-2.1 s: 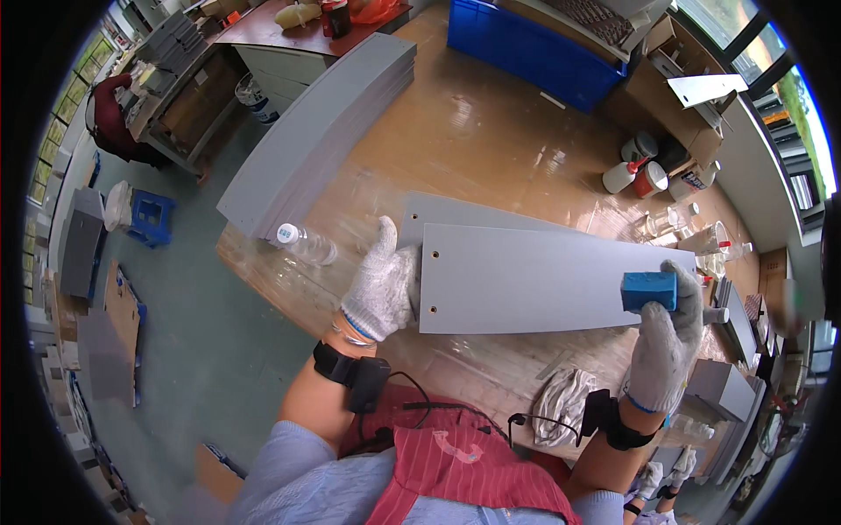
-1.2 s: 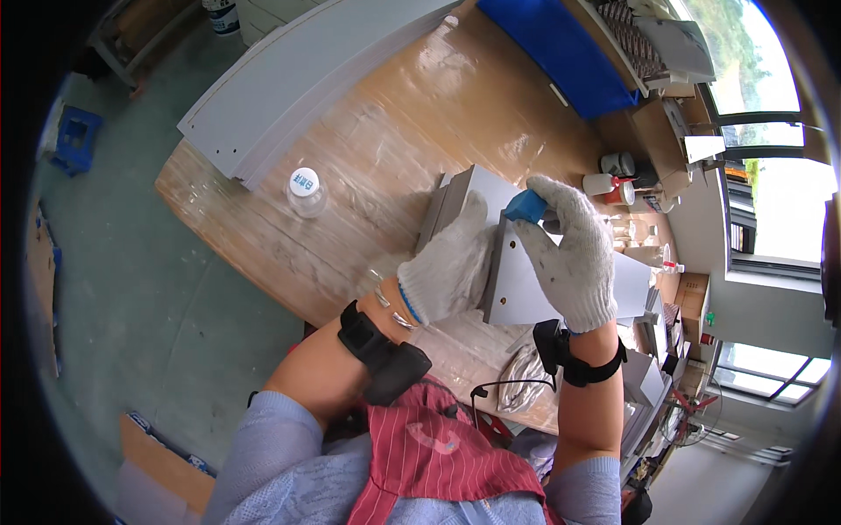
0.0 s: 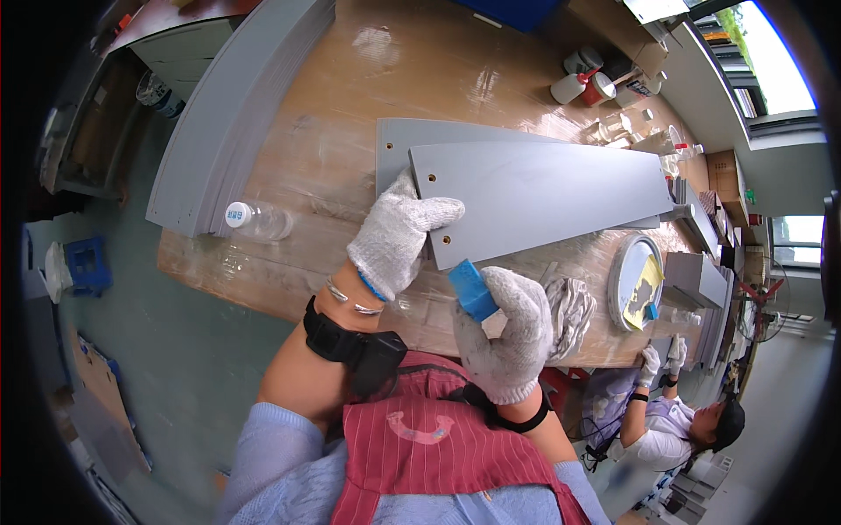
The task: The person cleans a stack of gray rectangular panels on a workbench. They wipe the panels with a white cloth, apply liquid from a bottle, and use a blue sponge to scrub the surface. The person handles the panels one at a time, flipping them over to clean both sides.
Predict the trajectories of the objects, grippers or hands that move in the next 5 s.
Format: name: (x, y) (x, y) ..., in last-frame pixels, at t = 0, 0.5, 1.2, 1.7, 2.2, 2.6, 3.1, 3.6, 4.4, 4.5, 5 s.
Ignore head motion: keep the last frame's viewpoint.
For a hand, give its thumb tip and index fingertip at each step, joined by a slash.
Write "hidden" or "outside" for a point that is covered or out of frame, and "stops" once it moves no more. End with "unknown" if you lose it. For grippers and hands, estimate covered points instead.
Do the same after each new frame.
gray rectangular panel: (552, 194) (557, 194) (538, 188) (532, 185) (530, 191) (531, 201) (549, 199) (562, 177) (557, 195) (557, 197) (548, 198)
blue sponge block: (472, 290) (494, 278) (651, 221) (678, 185) (643, 134) (659, 144) (581, 115) (415, 125) (592, 128) (585, 126) (593, 134)
left hand: (450, 207)/(456, 172) (440, 208)/(441, 170) (399, 217)/(391, 167) (391, 224)/(383, 165) (396, 226)/(374, 179) (379, 235)/(354, 187) (430, 229)/(408, 182) (455, 217)/(436, 176) (445, 220)/(432, 177) (439, 223)/(425, 179) (410, 234)/(394, 182)
right hand: (460, 306)/(489, 275) (487, 289)/(524, 263) (645, 220)/(660, 220) (679, 185)/(682, 182) (647, 138)/(641, 130) (660, 145)/(656, 137) (588, 124)/(581, 96) (431, 136)/(422, 113) (584, 135)/(581, 120) (584, 130)/(580, 117) (601, 137)/(596, 127)

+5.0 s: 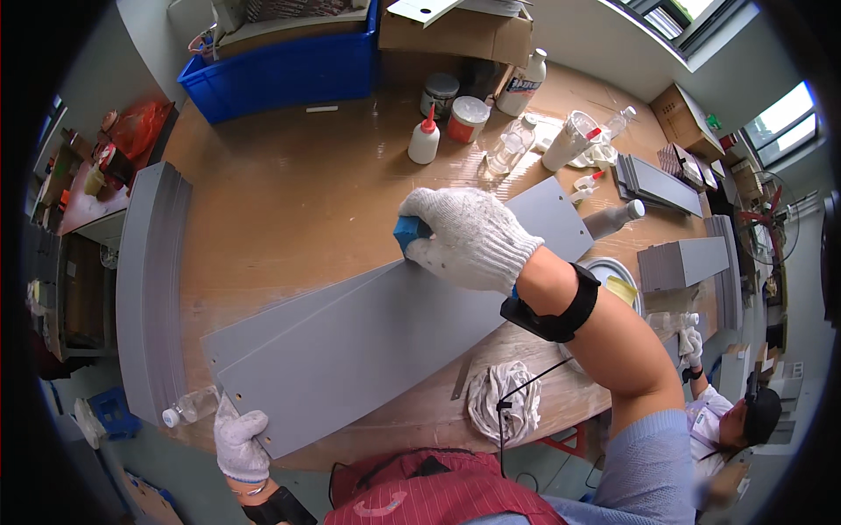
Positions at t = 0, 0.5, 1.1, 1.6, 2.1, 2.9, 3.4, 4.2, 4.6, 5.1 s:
gray rectangular panel: (414, 312) (426, 301) (415, 292) (392, 279) (392, 274) (392, 333) (347, 368) (343, 375) (350, 372) (368, 363)
blue sponge block: (410, 236) (565, 158) (566, 179) (599, 245) (595, 255) (536, 419) (308, 476) (307, 464) (302, 460) (320, 459)
left hand: (260, 422)/(247, 371) (249, 424)/(231, 373) (239, 422)/(220, 367) (227, 413)/(217, 362) (229, 408)/(218, 360) (248, 383)/(261, 360) (275, 383)/(285, 368) (277, 379)/(291, 366) (273, 377)/(287, 369) (264, 379)/(276, 366)
right hand: (418, 238)/(416, 219) (565, 160)/(563, 149) (566, 174)/(562, 172) (602, 249)/(603, 240) (594, 257)/(599, 252) (520, 432)/(565, 403) (320, 475)/(299, 481) (317, 467)/(292, 474) (317, 467)/(289, 470) (333, 468)/(311, 467)

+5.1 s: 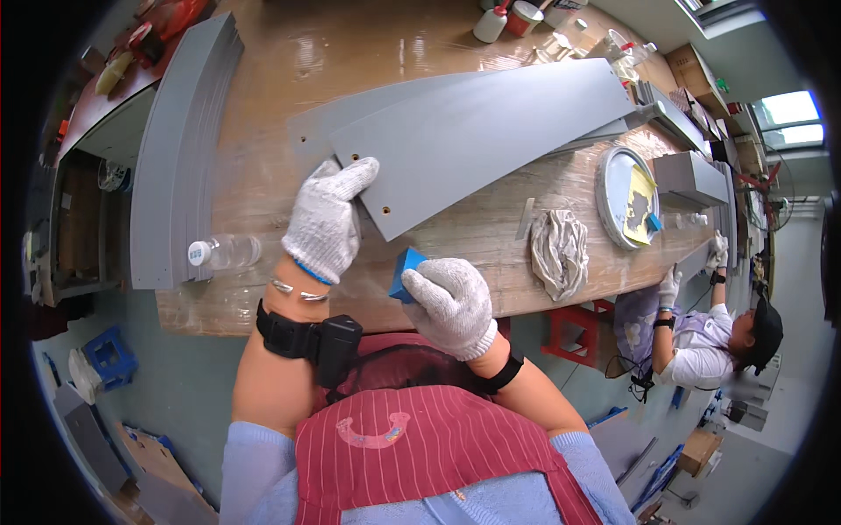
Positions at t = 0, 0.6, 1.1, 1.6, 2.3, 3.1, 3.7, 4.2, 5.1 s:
gray rectangular panel: (493, 134) (486, 113) (472, 113) (490, 129) (493, 128) (493, 129) (488, 125) (518, 119) (497, 125)
blue sponge block: (409, 274) (627, 218) (631, 227) stops
white cloth: (559, 253) (559, 253) (559, 253) (623, 161) (390, 280) (506, 74) (516, 87) (382, 118) (594, 181)
left hand: (363, 162)/(374, 155) (326, 173)/(333, 159) (305, 183)/(309, 166) (341, 170)/(350, 158) (368, 163)/(384, 154) (371, 192)/(371, 152) (362, 198)/(363, 161) (356, 204)/(350, 163) (350, 199)/(335, 160)
right hand: (414, 297)/(406, 275) (621, 222)/(634, 210) (573, 242)/(588, 221) (642, 156)/(641, 140) (404, 301)/(399, 282) (501, 92)/(491, 71) (518, 95)/(520, 74) (428, 129)/(414, 99) (604, 141)/(597, 148)

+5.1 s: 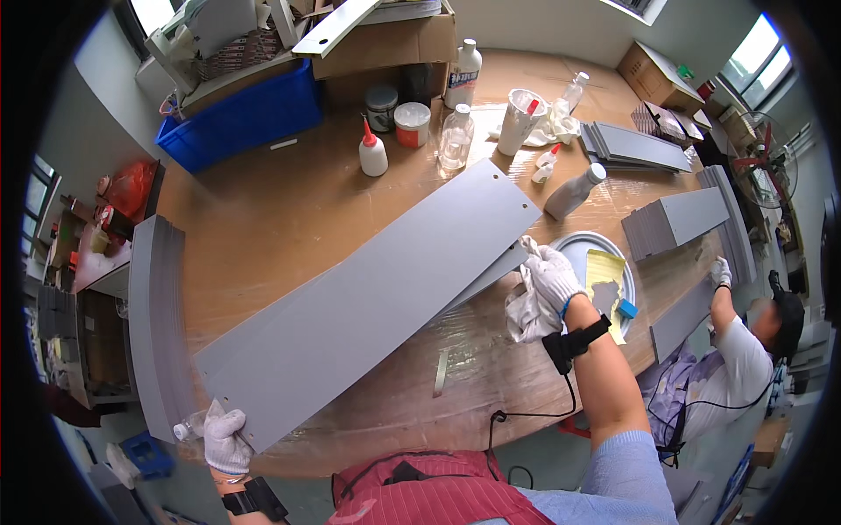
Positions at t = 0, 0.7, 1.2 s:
gray rectangular panel: (384, 291) (415, 421) (333, 422)
white cloth: (530, 302) (458, 400) (458, 400)
left hand: (244, 412)/(239, 371) outside (200, 467)/(205, 427)
right hand: (530, 253)/(530, 258) (508, 361)/(470, 319) (419, 401)/(401, 386)

